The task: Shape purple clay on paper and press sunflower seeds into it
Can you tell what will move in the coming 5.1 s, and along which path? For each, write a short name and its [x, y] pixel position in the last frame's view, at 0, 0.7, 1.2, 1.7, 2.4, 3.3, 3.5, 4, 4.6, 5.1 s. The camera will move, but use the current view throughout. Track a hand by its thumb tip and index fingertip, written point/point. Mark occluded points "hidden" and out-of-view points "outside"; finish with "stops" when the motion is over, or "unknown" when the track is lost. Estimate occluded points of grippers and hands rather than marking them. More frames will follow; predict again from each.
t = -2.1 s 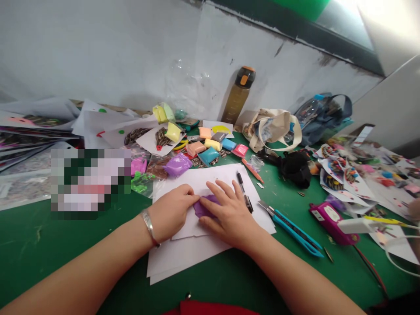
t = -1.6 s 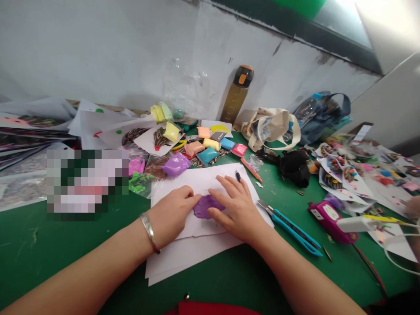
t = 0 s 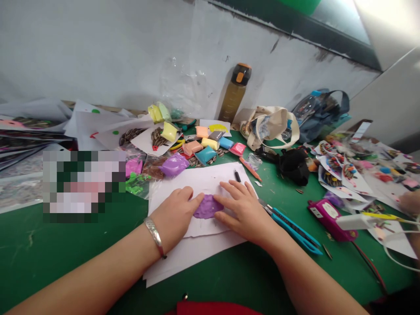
right hand: [217, 213]/[213, 198] [218, 226]/[214, 201] [219, 219]/[216, 197] [220, 219]/[217, 197] [220, 216]/[216, 197] [222, 227]/[216, 211] [220, 230]/[215, 216] [223, 231]/[217, 215] [226, 228]/[220, 213] [225, 226]/[219, 210]

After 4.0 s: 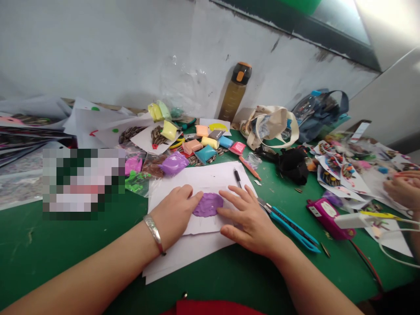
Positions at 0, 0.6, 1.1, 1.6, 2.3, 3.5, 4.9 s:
right hand: [223, 229]/[217, 213] [226, 226]/[220, 212] [225, 224]/[219, 209] [227, 219]/[222, 202] [226, 218]/[221, 203] [228, 216]/[223, 205] [226, 222]/[221, 212]

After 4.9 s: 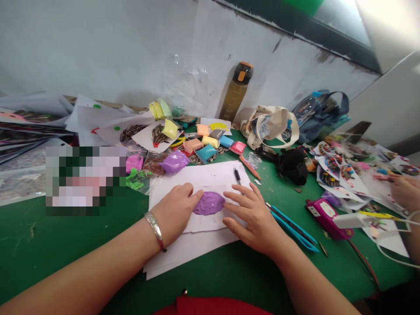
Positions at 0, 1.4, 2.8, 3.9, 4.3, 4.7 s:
right hand: [226, 220]/[221, 210] [218, 236]/[212, 217] [216, 219]/[211, 196] [213, 221]/[208, 197] [214, 230]/[208, 207] [210, 223]/[207, 198]

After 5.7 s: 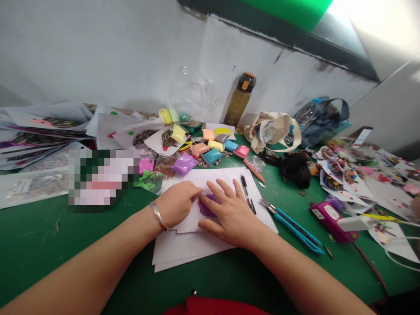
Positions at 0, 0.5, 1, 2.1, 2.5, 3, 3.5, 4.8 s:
right hand: [200, 225]/[200, 197] [206, 236]/[201, 205] [206, 243]/[199, 211] [211, 227]/[208, 197] [211, 217]/[209, 193] [216, 213]/[215, 191] stops

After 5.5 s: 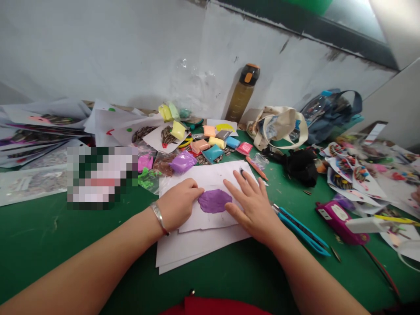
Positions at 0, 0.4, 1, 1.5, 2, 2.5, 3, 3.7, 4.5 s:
right hand: [227, 204]/[224, 183] [221, 226]/[213, 202] [209, 222]/[205, 198] [203, 227]/[199, 201] [203, 217]/[202, 192] [203, 217]/[202, 196] [204, 218]/[202, 193] [220, 206]/[218, 188] [214, 211]/[215, 183]

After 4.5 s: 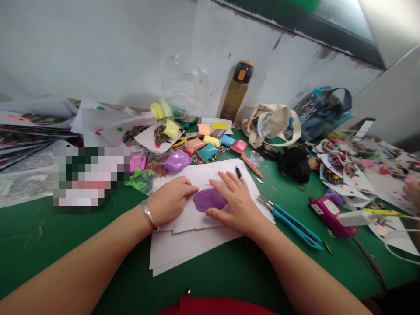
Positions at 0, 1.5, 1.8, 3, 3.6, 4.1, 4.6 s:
sunflower seed: hidden hidden [219, 152] [216, 185] [216, 189] [220, 187] [219, 192]
left hand: [188, 192]/[200, 192] [196, 219]/[202, 189] stops
right hand: [208, 210]/[209, 182] [216, 157]/[214, 159] [225, 156]/[220, 157] [221, 185]/[217, 187] [220, 188]/[216, 192] [223, 189]/[219, 191] [223, 192]/[221, 195]

